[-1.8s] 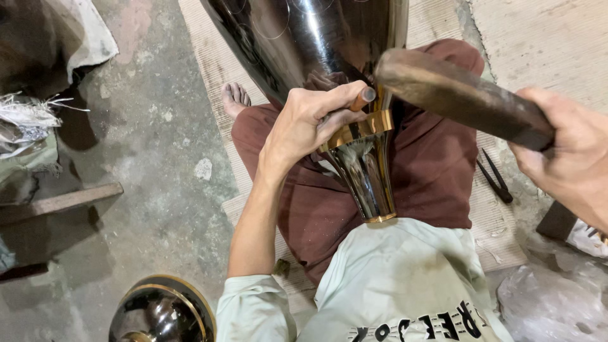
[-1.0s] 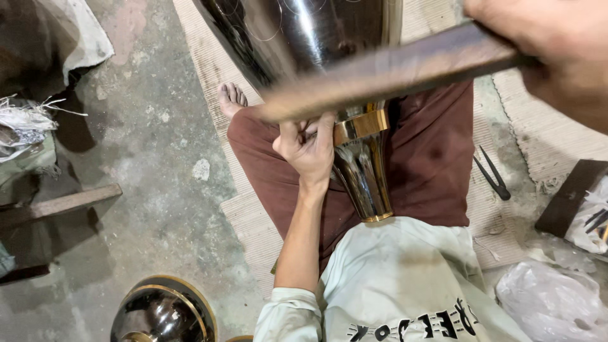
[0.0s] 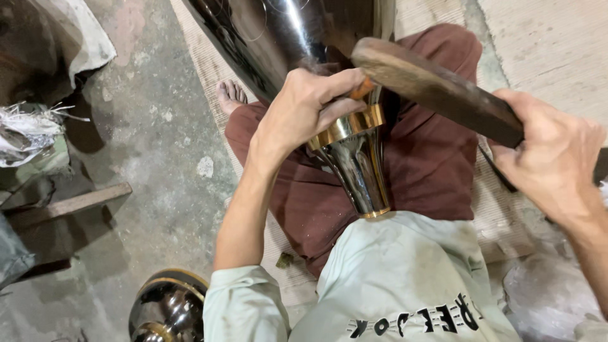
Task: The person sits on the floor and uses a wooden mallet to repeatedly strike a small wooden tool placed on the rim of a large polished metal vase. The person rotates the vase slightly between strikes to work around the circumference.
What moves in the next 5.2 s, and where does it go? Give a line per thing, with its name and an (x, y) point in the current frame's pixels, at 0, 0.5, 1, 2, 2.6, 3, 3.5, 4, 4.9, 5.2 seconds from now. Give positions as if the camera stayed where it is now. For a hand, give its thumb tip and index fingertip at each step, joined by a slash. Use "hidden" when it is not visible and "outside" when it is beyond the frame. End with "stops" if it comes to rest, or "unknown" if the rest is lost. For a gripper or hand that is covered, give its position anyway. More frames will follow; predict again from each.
flat wooden mallet: (439, 90) (462, 112) (438, 113) (475, 88) (428, 54) (389, 71) (429, 48) (442, 93) (436, 112) (461, 112)
small orange-handled chisel: (361, 89) (371, 79) (396, 74) (365, 80) (315, 97) (333, 88) (357, 77) (389, 82) (417, 72) (420, 81)
left hand: (363, 104)/(365, 82) (373, 95)/(379, 62) (386, 97)/(412, 58) (362, 93)/(374, 61) (332, 96)/(310, 83) (337, 97)/(323, 90) (364, 89)/(355, 68) (387, 98)/(393, 67) (408, 89)/(434, 55) (404, 90)/(436, 63)
right hand: (495, 129)/(497, 96) (462, 155)/(486, 126) (458, 154)/(469, 124) (497, 123)/(506, 95) (506, 87)/(494, 49) (508, 66)/(474, 31) (503, 74)/(489, 39) (483, 135)/(492, 108) (445, 156)/(458, 135) (469, 153)/(485, 137)

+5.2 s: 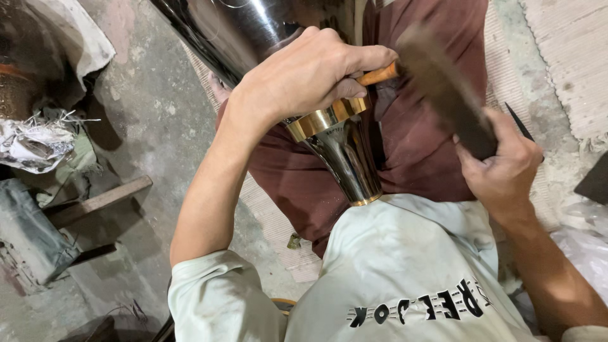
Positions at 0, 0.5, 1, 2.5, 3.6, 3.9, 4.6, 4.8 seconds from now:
flat wooden mallet: (448, 93) (476, 70) (428, 68) (416, 47) (440, 109) (430, 102) (450, 79) (505, 59)
small orange-handled chisel: (378, 75) (355, 70) (330, 73) hidden (384, 79) (389, 53) (391, 56) (385, 48)
left hand: (362, 86)/(393, 54) (354, 89)/(365, 50) (338, 87)/(324, 68) (339, 77)/(325, 73) (373, 95)/(392, 68) (386, 74)/(408, 21) (384, 78)/(397, 41) (382, 72)/(394, 25)
right hand: (458, 140)/(475, 122) (466, 129)/(489, 111) (498, 110)/(487, 75) (520, 61)/(487, 18) (455, 152)/(470, 130) (450, 153)/(458, 117) (480, 134)/(492, 103) (480, 117)/(502, 102)

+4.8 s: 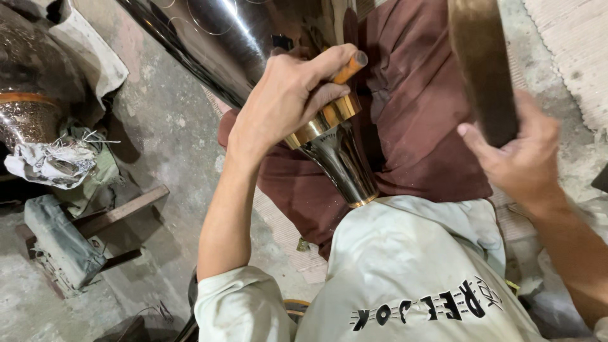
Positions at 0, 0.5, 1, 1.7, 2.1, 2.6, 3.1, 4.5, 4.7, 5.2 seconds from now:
flat wooden mallet: (483, 65) (446, 58) (388, 44) (380, 54) (418, 56) (431, 87) (432, 104) (358, 197) (365, 211) (383, 174)
small orange-handled chisel: (349, 68) (333, 76) (295, 101) (327, 82) (347, 70) (362, 74) (353, 73) (185, 115) (177, 144) (212, 132)
large polished metal vase: (268, 46) (268, 46) (268, 46) (268, 46) (268, 46) (268, 46) (268, 46) (219, 83) (212, 103) (212, 103)
left hand: (349, 90)/(354, 48) (336, 92)/(332, 58) (311, 94)/(286, 91) (328, 89)/(315, 83) (355, 86)/(348, 58) (359, 97)/(367, 62) (345, 94)/(355, 64) (183, 110)/(165, 91) (187, 141)/(167, 128) (230, 143)/(214, 122)
right hand: (462, 124)/(483, 107) (469, 105)/(485, 56) (471, 76)/(459, 35) (469, 60)/(444, 21) (481, 106)/(482, 64) (462, 136)/(471, 109) (453, 161)/(465, 129) (289, 39)/outside (362, 148)/(383, 120) (407, 187)/(413, 157)

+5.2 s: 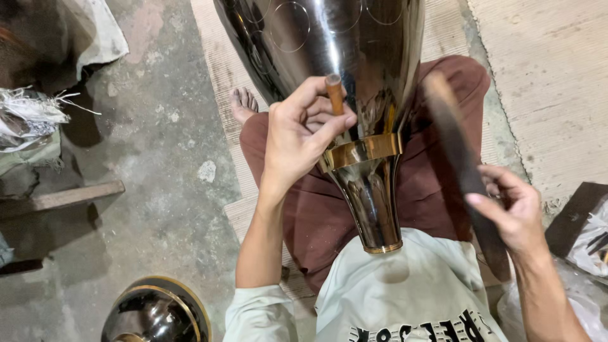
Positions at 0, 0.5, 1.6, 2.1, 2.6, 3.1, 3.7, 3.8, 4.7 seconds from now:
flat wooden mallet: (465, 176) (473, 139) (480, 122) (486, 71) (449, 83) (387, 81) (432, 77) (449, 69) (472, 146)
small orange-handled chisel: (335, 97) (377, 106) (383, 116) (357, 113) (314, 125) (316, 134) (349, 119) (355, 110) (394, 126)
left hand: (348, 112)/(344, 87) (372, 127)/(382, 88) (369, 131)/(386, 104) (353, 130)/(353, 97) (334, 117)/(320, 110) (338, 128)/(322, 126) (361, 119)/(355, 119) (360, 120)/(357, 102) (390, 139)/(404, 119)
right hand: (461, 199)/(462, 177) (459, 195)/(478, 185) (503, 150)/(520, 133) (511, 123)/(508, 92) (523, 105)/(504, 68) (512, 82)/(491, 50) (519, 89)/(502, 56) (515, 93)/(500, 60) (505, 176)/(504, 143)

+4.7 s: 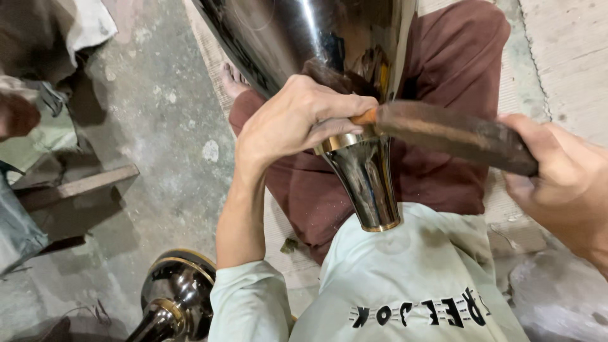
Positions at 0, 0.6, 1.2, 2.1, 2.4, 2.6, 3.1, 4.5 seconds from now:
flat wooden mallet: (458, 135) (544, 99) (482, 101) (428, 46) (382, 87) (394, 77) (489, 50) (519, 108)
small orange-handled chisel: (365, 117) (385, 90) (377, 100) (305, 117) (322, 110) (334, 104) (367, 90) (423, 90)
left hand: (361, 132)/(375, 108) (380, 109)/(390, 68) (365, 112)/(384, 81) (328, 109)/(310, 111) (331, 116)/(317, 116) (335, 112)/(324, 111) (370, 106)/(369, 73) (398, 105)/(437, 68)
right hand: (504, 162)/(505, 124) (506, 135)/(531, 106) (527, 130)/(527, 95) (514, 56)/(496, 21) (498, 54)/(483, 21) (491, 56)/(481, 21) (526, 98)/(534, 63) (513, 132)/(544, 97)

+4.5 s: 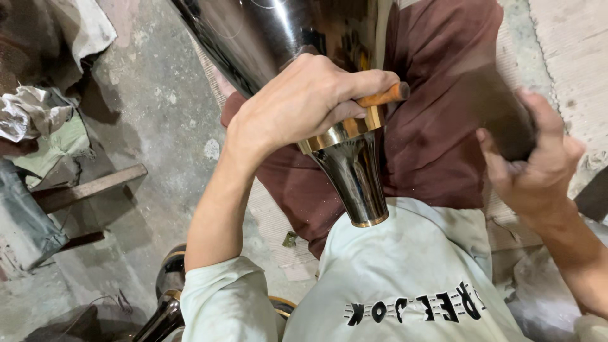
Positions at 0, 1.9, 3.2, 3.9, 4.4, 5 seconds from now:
flat wooden mallet: (496, 106) (349, 91) (467, 116) (468, 106) (529, 81) (463, 63)
small orange-handled chisel: (383, 96) hidden (393, 88) (410, 86) (400, 81) (354, 79)
left hand: (361, 111)/(394, 75) (321, 113)/(309, 112) (385, 107)/(403, 73) (388, 95)/(410, 77) (386, 100)/(406, 61) (362, 89)/(357, 62)
right hand: (491, 132)/(520, 96) (380, 32)/(370, 17) (493, 136)/(506, 106) (483, 135)/(506, 102) (491, 122)/(515, 85) (518, 104)/(510, 57)

